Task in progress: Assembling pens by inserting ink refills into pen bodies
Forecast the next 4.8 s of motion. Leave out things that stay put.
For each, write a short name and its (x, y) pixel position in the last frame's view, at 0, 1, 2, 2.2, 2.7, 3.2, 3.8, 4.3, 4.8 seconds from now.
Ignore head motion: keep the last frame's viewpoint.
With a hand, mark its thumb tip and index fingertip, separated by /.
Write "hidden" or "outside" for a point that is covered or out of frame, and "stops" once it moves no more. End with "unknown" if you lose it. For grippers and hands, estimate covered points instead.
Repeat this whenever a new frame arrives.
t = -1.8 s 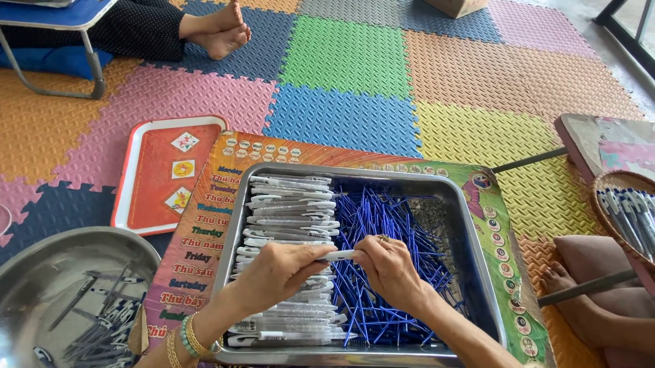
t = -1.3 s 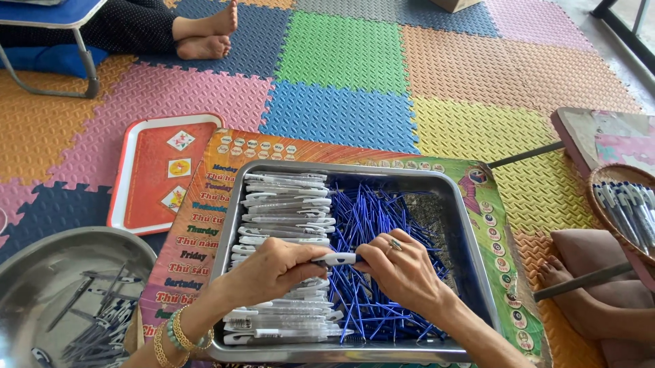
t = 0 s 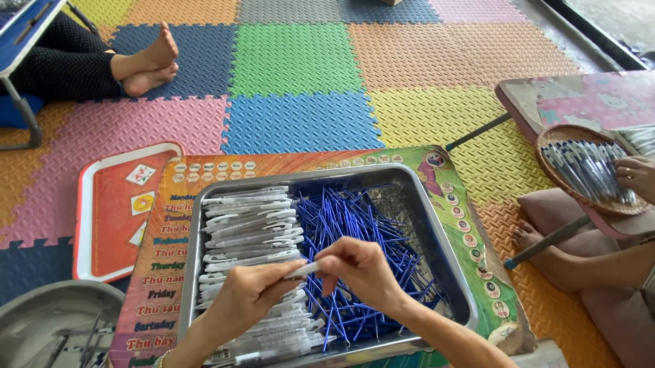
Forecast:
white pen with blue plunger: (300, 272) (291, 274) (123, 249) (148, 254) (241, 256) (286, 273) (287, 261) (294, 263) (297, 267)
blue ink refill: hidden hidden (333, 237) (341, 225) (329, 239) (304, 249) (363, 213) (357, 231) (350, 234)
left hand: (296, 288)/(302, 261) (293, 273)/(310, 259) (128, 251)/(125, 230) (147, 256)/(155, 229) (244, 266)/(257, 244) (284, 286)/(294, 259) (290, 262)/(307, 252) (297, 263)/(310, 243) (302, 263)/(307, 236)
right hand: (320, 263)/(318, 264) (323, 239)/(314, 224) (321, 240)/(324, 244) (336, 226)/(334, 222) (324, 246)/(316, 254) (312, 255)/(331, 263) (355, 224)/(339, 249) (317, 248)/(315, 242) (314, 248)/(311, 243)

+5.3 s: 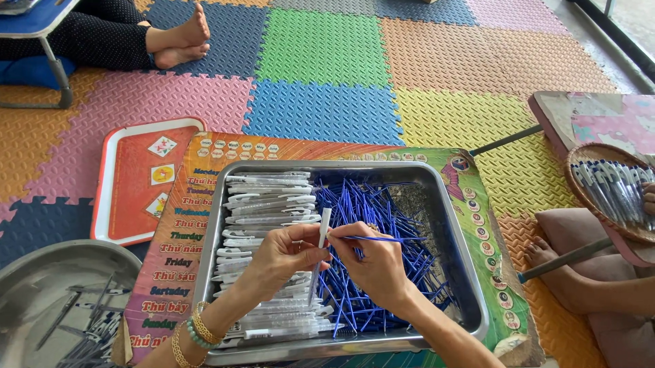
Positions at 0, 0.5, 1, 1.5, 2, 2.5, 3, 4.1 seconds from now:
white pen with blue plunger: (319, 254) (318, 260) (321, 264) (329, 251) (315, 264) (325, 295) (325, 279) (326, 256)
blue ink refill: (379, 238) (375, 237) (376, 219) (377, 201) hidden hidden hidden hidden
left hand: (330, 254)/(333, 229) (329, 254)/(335, 234) (328, 254)/(337, 241) (321, 263)/(335, 241) (316, 277)/(325, 264) (320, 304)/(333, 287) (318, 292)/(331, 271) (321, 269)/(327, 244)
right hand: (334, 238)/(332, 233) (337, 240)/(335, 234) (328, 258)/(327, 250) (359, 227)/(362, 241) (354, 264)/(351, 251) (353, 299)/(360, 299) (355, 286)/(361, 280) (358, 249)/(353, 247)

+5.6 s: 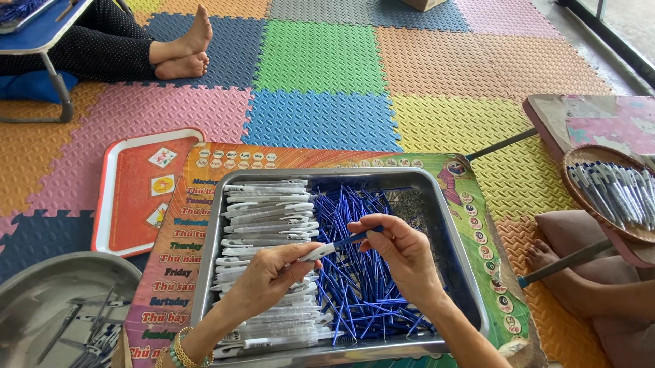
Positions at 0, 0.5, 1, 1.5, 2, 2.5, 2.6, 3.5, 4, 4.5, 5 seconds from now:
white pen with blue plunger: (309, 257) (308, 259) (313, 260) (313, 257) (310, 252) (52, 283) (59, 314) hidden hidden hidden hidden
blue ink refill: hidden hidden hidden hidden hidden hidden hidden (408, 191) (403, 197) (405, 194) (405, 209)
left hand: (310, 266)/(323, 243) (309, 268)/(323, 245) (318, 270)/(328, 247) (318, 268)/(327, 246) (308, 263)/(319, 241) (61, 287)/(55, 281) (69, 309)/(57, 305) (215, 218)/(211, 187) (352, 263)/(361, 241) (348, 245)/(352, 214) (386, 228)/(389, 209)
right hand: (370, 236)/(360, 221) (358, 244)/(355, 225) (353, 243)/(349, 228) (344, 245)/(350, 224) (342, 249)/(335, 222) (336, 261)/(345, 252) (337, 263)/(343, 247) (407, 201)/(404, 203) (402, 205)/(407, 205) (409, 198)/(410, 192) (389, 217)/(384, 213)

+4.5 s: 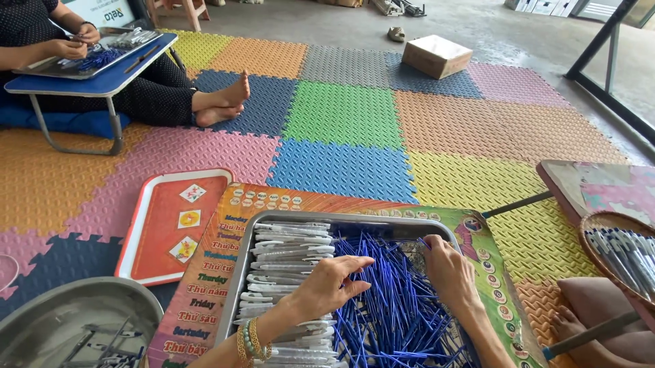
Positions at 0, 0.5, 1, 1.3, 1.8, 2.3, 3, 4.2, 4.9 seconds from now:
blue ink refill: (424, 244) (425, 258) (449, 260) (453, 245) (436, 251) (426, 250) (402, 255) (356, 265) (350, 245)
white and clear pen body: hidden hidden hidden hidden hidden hidden hidden (303, 265) (319, 253)
left hand: (369, 289)/(374, 259) (407, 275)/(409, 256) (402, 264)/(405, 250) (390, 267)/(396, 257) (387, 268)/(394, 257) (374, 266)/(382, 256) (372, 268)/(378, 255) (305, 286)/(305, 274) (323, 264)/(324, 256)
right hand: (428, 248)/(429, 242) (409, 264)/(404, 260) (432, 263)/(432, 257) (454, 245)/(437, 245) (441, 245)/(442, 239) (434, 245)/(434, 240) (398, 254)/(391, 253) (354, 263)/(350, 261) (343, 248)/(341, 242)

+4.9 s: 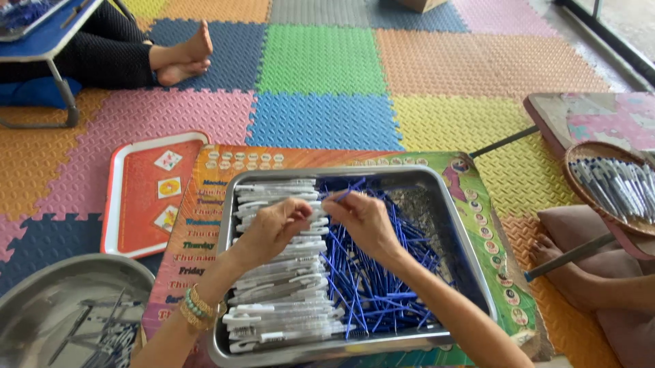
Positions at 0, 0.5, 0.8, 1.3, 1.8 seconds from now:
white and clear pen body: (304, 210) (296, 206) (306, 211) (328, 210) (335, 213)
dark blue pen plunger: hidden hidden hidden (361, 204) (376, 195)
left hand: (309, 220)/(309, 212) (306, 208)/(315, 194) (319, 221)/(325, 207) (347, 221)/(348, 211) (340, 222)/(352, 199)
right hand: (328, 203)/(325, 196) (345, 279)/(346, 270) (353, 253)/(353, 249) (370, 207)/(366, 195) (389, 192)/(390, 185)

